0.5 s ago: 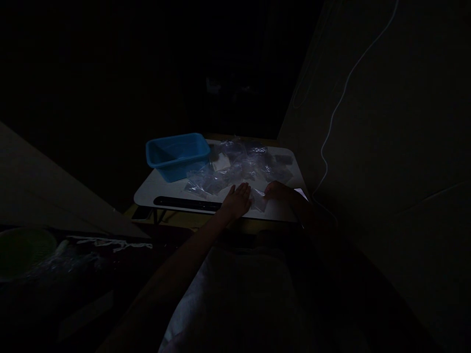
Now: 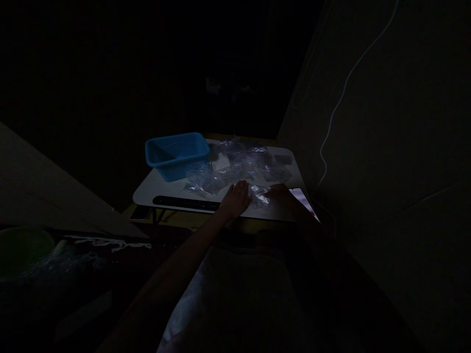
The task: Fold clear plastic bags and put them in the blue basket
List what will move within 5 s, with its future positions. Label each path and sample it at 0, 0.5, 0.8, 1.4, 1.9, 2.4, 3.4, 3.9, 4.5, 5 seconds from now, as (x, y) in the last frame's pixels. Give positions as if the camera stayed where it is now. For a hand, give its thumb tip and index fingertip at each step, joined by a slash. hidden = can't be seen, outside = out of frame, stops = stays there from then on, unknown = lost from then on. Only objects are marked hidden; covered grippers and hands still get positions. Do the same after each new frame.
clear plastic bag: (257, 195) (250, 193) (251, 194) (251, 194) (247, 198) (243, 193) (255, 197) stops
left hand: (249, 196)/(248, 184) (243, 187)/(239, 188) (241, 189)/(237, 191) (237, 182)/(238, 188) (247, 192)/(246, 195) (243, 186)/(238, 194) (246, 190)/(251, 187) (248, 193)/(247, 182) stops

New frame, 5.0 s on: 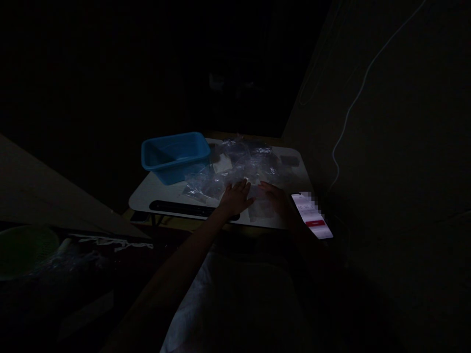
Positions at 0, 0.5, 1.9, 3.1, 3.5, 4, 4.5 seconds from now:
left hand: (254, 199)/(251, 184) (254, 197)/(251, 184) (252, 206)/(251, 188) (254, 219)/(253, 192) (253, 194)/(254, 186) (259, 207)/(253, 188) (259, 211)/(252, 188)
right hand: (265, 191)/(257, 184) (260, 191)/(250, 187) (260, 195)/(249, 185) (261, 195)/(250, 184) (261, 194)/(251, 181) (266, 193)/(257, 180) (258, 202)/(257, 192)

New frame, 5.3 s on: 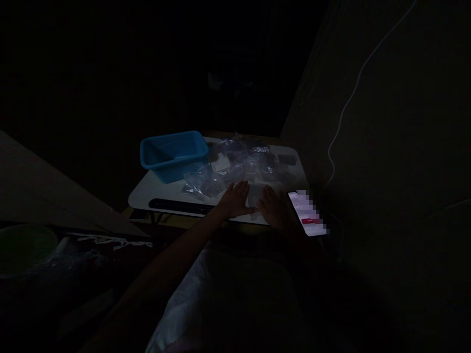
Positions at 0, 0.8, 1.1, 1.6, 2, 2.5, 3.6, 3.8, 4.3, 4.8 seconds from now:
right hand: (258, 201)/(261, 190) (257, 199)/(262, 189) (259, 199)/(259, 187) (260, 195)/(264, 184) (253, 197)/(252, 184) (261, 192)/(265, 184) (256, 199)/(258, 186) (256, 199)/(261, 187) (255, 201)/(254, 188) (258, 200)/(260, 185)

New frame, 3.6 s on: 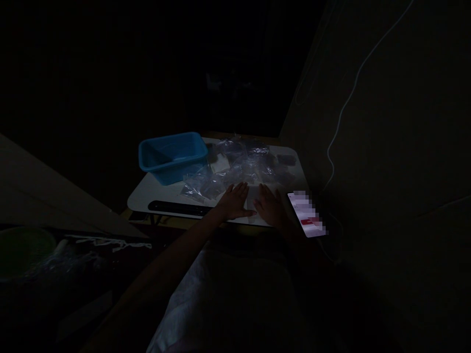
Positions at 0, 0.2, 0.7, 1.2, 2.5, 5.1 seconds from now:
smartphone with lit screen: (307, 214) (307, 214) (307, 214) (307, 214) hidden (298, 185)

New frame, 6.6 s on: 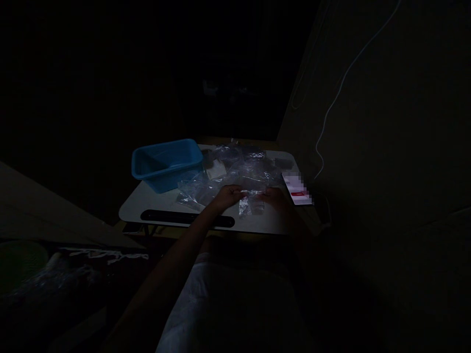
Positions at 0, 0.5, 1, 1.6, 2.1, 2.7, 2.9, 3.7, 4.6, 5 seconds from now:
left hand: (247, 194)/(242, 198) (247, 195)/(239, 202) (245, 194)/(242, 200) (243, 193)/(243, 197) (239, 194)/(245, 194) (239, 194)/(244, 189) (236, 194)/(243, 191) (239, 207)/(246, 202) (243, 192)/(243, 193) (241, 197)/(242, 200)
right hand: (256, 196)/(260, 199) (257, 195)/(260, 198) (256, 197)/(258, 197) (259, 196)/(262, 199) (263, 197)/(259, 197) (266, 190)/(262, 190) (267, 191)/(262, 190) (265, 198)/(257, 193) (258, 197)/(262, 201) (260, 199)/(261, 199)

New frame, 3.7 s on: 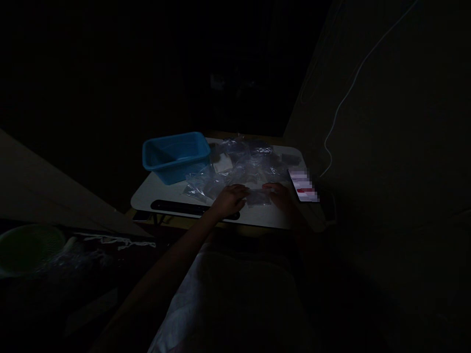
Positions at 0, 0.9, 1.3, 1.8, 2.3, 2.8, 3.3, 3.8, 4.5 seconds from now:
left hand: (244, 201)/(251, 196) (249, 186)/(249, 187) (247, 191)/(247, 194) (244, 192)/(251, 193) (244, 192)/(251, 191) (243, 197)/(246, 195) (246, 194)/(249, 188) (248, 206)/(255, 193) (248, 205)/(251, 193)
right hand: (271, 193)/(262, 188) (263, 192)/(267, 195) (265, 193)/(266, 194) (267, 195)/(264, 194) (271, 197)/(263, 192) (266, 201)/(262, 194) (263, 209)/(260, 198) (247, 207)/(250, 191) (251, 207)/(256, 195)

